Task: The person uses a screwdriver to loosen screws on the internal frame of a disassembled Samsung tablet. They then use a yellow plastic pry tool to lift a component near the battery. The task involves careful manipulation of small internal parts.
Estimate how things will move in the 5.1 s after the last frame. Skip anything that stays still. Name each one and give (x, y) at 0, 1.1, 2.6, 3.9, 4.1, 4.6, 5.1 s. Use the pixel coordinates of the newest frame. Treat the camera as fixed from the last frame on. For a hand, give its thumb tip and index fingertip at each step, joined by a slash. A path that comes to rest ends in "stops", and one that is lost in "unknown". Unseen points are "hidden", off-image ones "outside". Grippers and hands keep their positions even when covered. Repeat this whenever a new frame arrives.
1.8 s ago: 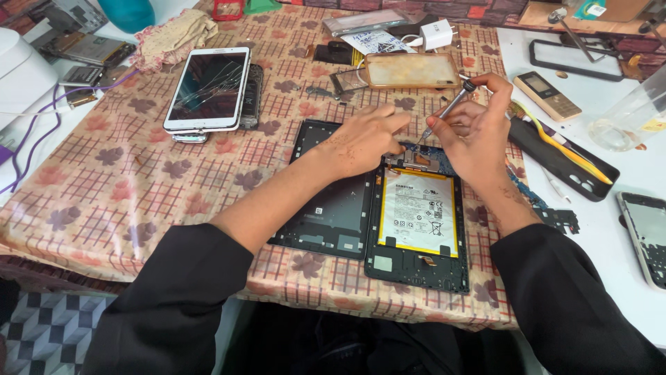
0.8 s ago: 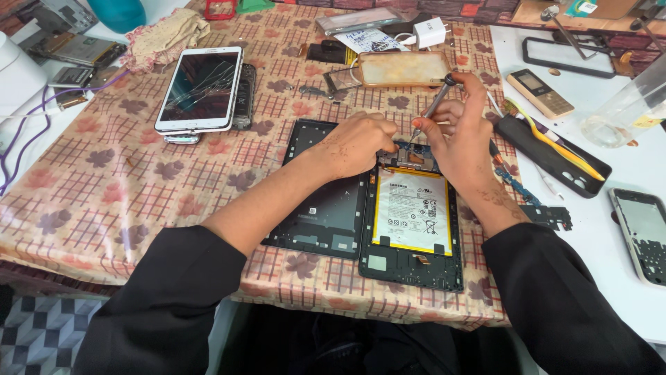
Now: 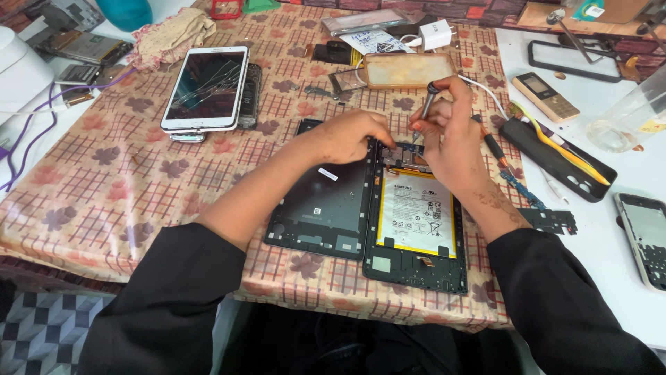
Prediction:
silver precision screwdriver: (425, 112) (407, 132) (430, 128) (425, 129) stops
left hand: (362, 144)/(395, 148) (362, 142)/(366, 135) (380, 158)/(388, 145) stops
right hand: (425, 122)/(441, 80) (404, 137)/(420, 116) (429, 128)/(454, 93) (421, 133)/(442, 98) (420, 134)/(442, 98) (418, 133)/(441, 99) (417, 134)/(437, 109)

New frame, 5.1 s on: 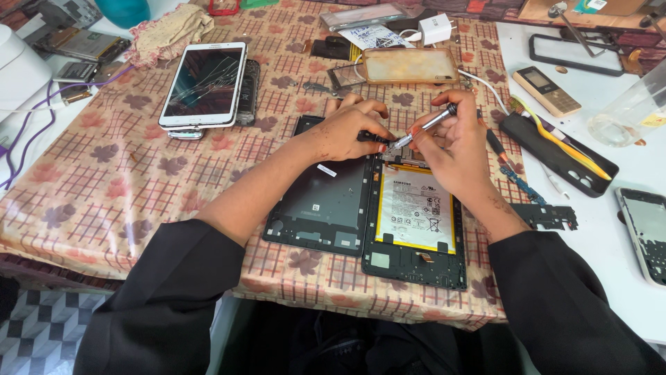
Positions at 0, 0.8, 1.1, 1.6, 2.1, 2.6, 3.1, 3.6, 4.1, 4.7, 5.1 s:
silver precision screwdriver: (423, 127) (438, 116) (430, 118) (415, 125) (414, 126) (391, 129) (393, 115) (384, 127) (396, 124) (393, 125) (399, 120)
left hand: (380, 155)/(389, 144) (377, 166)/(385, 147) (379, 156)/(384, 147) (378, 159)/(385, 147) (377, 161)/(383, 148) (375, 160)/(382, 141) (375, 158)/(384, 134) (374, 158)/(374, 143) (377, 158)/(382, 141) stops
right hand: (417, 131)/(437, 105) (437, 110)/(475, 89) (427, 115)/(462, 88) (409, 132)/(436, 98) (407, 131)/(435, 97) (384, 141)/(401, 102) (379, 131)/(404, 81) (374, 140)/(390, 99) (385, 132)/(411, 99) (384, 130)/(408, 97) (385, 132)/(417, 94)

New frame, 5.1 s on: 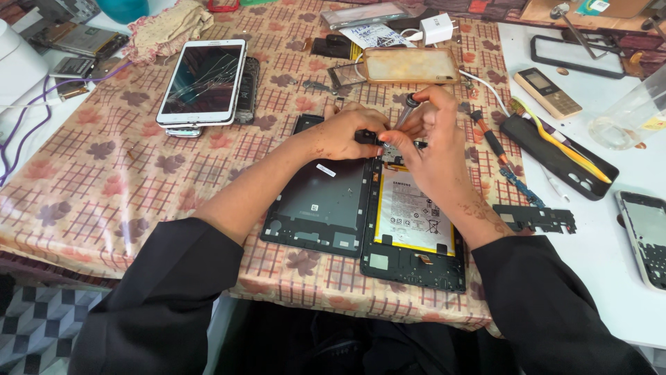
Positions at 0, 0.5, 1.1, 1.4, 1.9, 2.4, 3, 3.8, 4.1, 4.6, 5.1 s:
left hand: (377, 159)/(383, 141) (364, 136)/(366, 127) (365, 149)/(363, 135) (364, 151)/(361, 138) (378, 159)/(381, 147) (377, 161)/(380, 145) (377, 160)/(381, 146) (369, 148)/(365, 136) (370, 150)/(367, 138) (366, 149)/(368, 144) (353, 153)/(357, 136)

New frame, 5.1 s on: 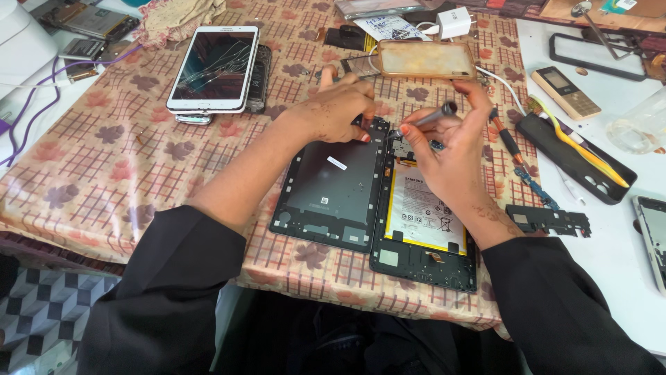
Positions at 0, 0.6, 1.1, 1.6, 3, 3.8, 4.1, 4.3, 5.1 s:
silver precision screwdriver: (425, 121) (412, 132) (443, 116) (442, 117) (435, 117) stops
left hand: (364, 146)/(370, 129) (362, 148)/(358, 132) (375, 148)/(383, 125) (372, 154)/(388, 131) stops
right hand: (408, 126)/(451, 91) (401, 136)/(425, 97) (436, 109)/(468, 85) (437, 112)/(466, 91) (423, 116)/(452, 88) stops

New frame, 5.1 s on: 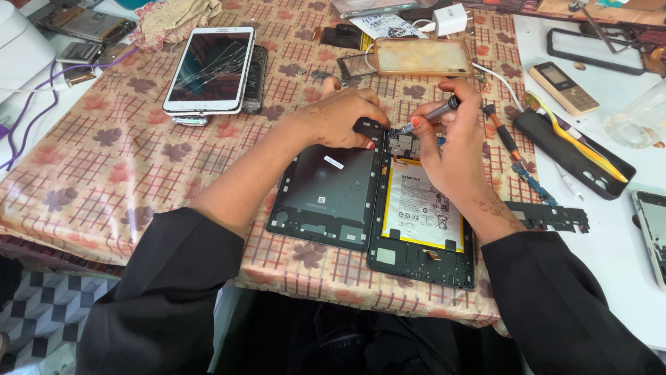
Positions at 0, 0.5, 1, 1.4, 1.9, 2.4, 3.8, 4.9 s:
silver precision screwdriver: (428, 118) (425, 119) (428, 118) (428, 118) (425, 118) (425, 118) (391, 110) (402, 105)
left hand: (371, 153)/(385, 131) (370, 153)/(384, 131) (370, 153)/(384, 131) (369, 153)/(383, 132) (369, 152)/(384, 131) (370, 153)/(385, 131) (374, 157)/(384, 125) (366, 143)/(371, 131)
right hand: (416, 116)/(441, 86) (415, 120)/(439, 87) (415, 118)/(441, 89) (416, 118)/(441, 88) (415, 119)/(440, 88) (414, 118)/(439, 85) (377, 125)/(396, 74) (390, 116)/(418, 75)

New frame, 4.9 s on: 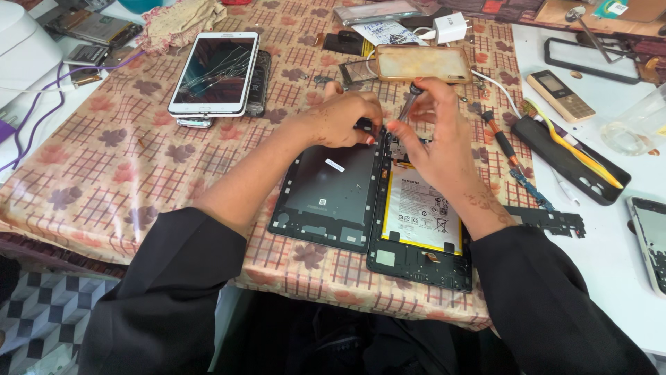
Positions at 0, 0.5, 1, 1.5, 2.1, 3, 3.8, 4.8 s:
left hand: (369, 147)/(374, 136) (363, 148)/(372, 139) (366, 147)/(370, 135) (367, 151)/(369, 142) (379, 163)/(388, 139) (359, 136)/(384, 142) (367, 133)/(375, 120) (369, 132)/(373, 126)
right hand: (393, 121)/(421, 81) (398, 122)/(421, 75) (399, 125)/(433, 80) (398, 126)/(433, 79) (405, 121)/(437, 78) (398, 123)/(425, 84) (402, 119)/(425, 85) (403, 115)/(435, 82)

